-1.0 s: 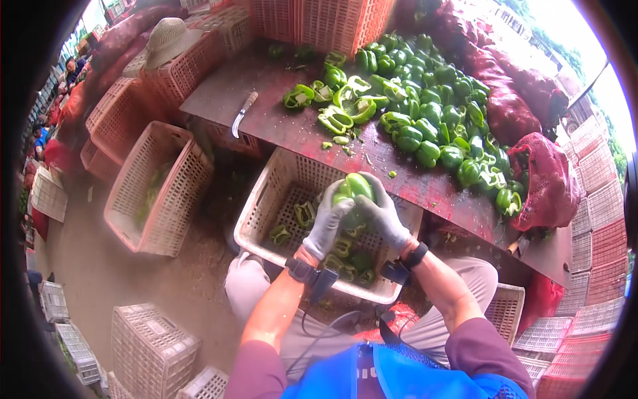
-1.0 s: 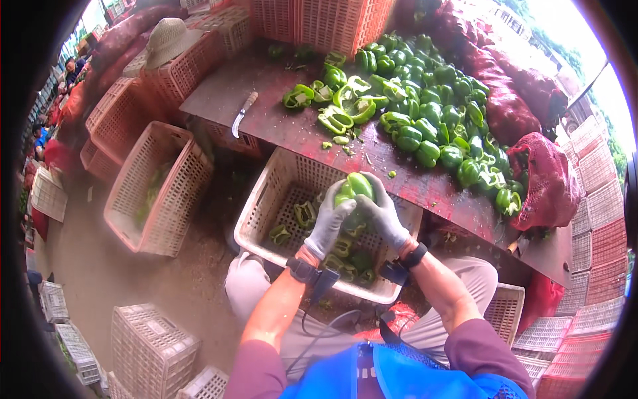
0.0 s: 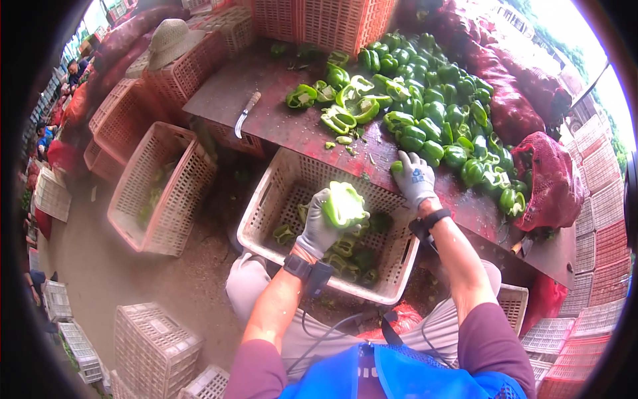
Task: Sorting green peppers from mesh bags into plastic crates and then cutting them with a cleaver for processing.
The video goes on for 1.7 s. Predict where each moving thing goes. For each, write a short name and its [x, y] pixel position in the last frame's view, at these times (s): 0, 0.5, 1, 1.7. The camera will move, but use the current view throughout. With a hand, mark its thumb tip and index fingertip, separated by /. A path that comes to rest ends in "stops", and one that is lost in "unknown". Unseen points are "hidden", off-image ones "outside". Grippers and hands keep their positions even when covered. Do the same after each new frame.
green pepper half: [343, 205] [344, 219] [346, 220] hidden
pale pepper seed core: [350, 208] [369, 217] [386, 224] hidden
left hand: [322, 190]/[350, 189] [336, 205]/[351, 207] [345, 204]/[348, 202] [361, 214]/[358, 210]
right hand: [395, 179]/[403, 160] [349, 243]/[348, 223] [383, 216]/[385, 217] [401, 180]/[410, 168]

